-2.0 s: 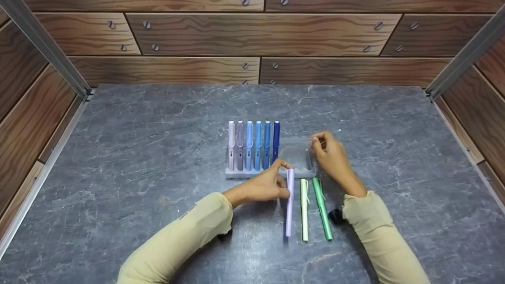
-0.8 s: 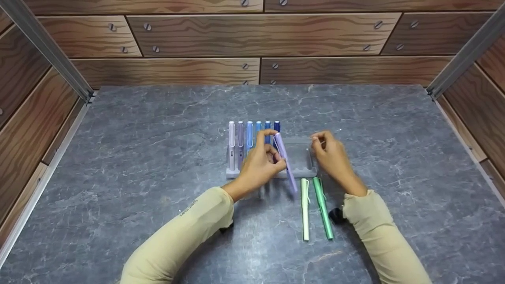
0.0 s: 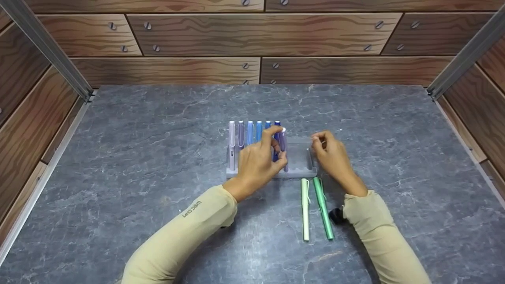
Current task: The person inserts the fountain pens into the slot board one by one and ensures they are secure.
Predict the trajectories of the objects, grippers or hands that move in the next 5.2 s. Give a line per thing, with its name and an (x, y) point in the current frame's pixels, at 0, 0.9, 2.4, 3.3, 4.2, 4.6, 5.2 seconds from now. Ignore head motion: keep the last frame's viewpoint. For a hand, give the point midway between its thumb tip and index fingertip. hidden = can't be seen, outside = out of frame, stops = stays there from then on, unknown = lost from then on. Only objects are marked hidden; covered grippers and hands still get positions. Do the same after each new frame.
left hand: (288, 145) (291, 145) (298, 155) (318, 183) (315, 198) (312, 201) (309, 201)

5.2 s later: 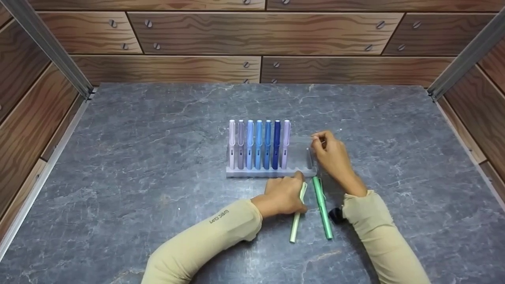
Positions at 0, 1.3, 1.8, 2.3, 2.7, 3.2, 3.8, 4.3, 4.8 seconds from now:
pale green fountain pen: (298, 212) (297, 191) (297, 177) (297, 162) (295, 156) (296, 152) stops
left hand: (309, 200) (311, 179) (308, 166) (306, 155) (302, 151) (303, 147) stops

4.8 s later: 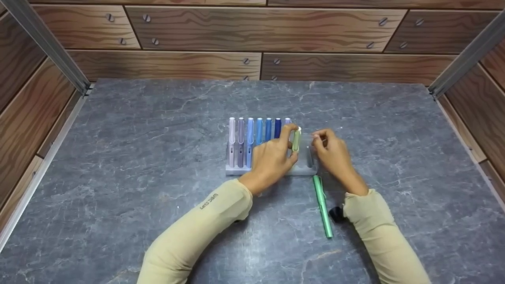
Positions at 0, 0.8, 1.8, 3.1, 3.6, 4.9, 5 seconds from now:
left hand: (301, 143) (302, 141) (318, 158) (332, 183) (331, 190) (326, 200) (326, 201)

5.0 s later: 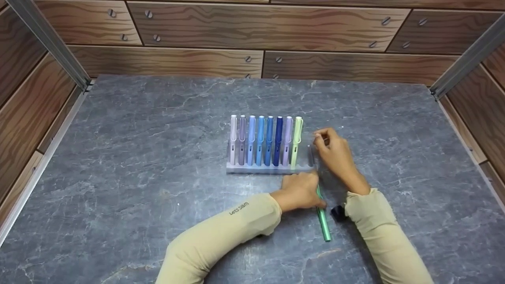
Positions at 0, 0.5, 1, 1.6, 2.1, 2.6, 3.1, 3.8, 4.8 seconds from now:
bright green fountain pen: (321, 210) (318, 211) (316, 210) (316, 193) (312, 178) (313, 170) (311, 161) (309, 149) (306, 147)
left hand: (326, 199) (325, 197) (328, 193) (326, 175) (323, 163) (325, 157) (323, 149) (319, 141) (316, 143)

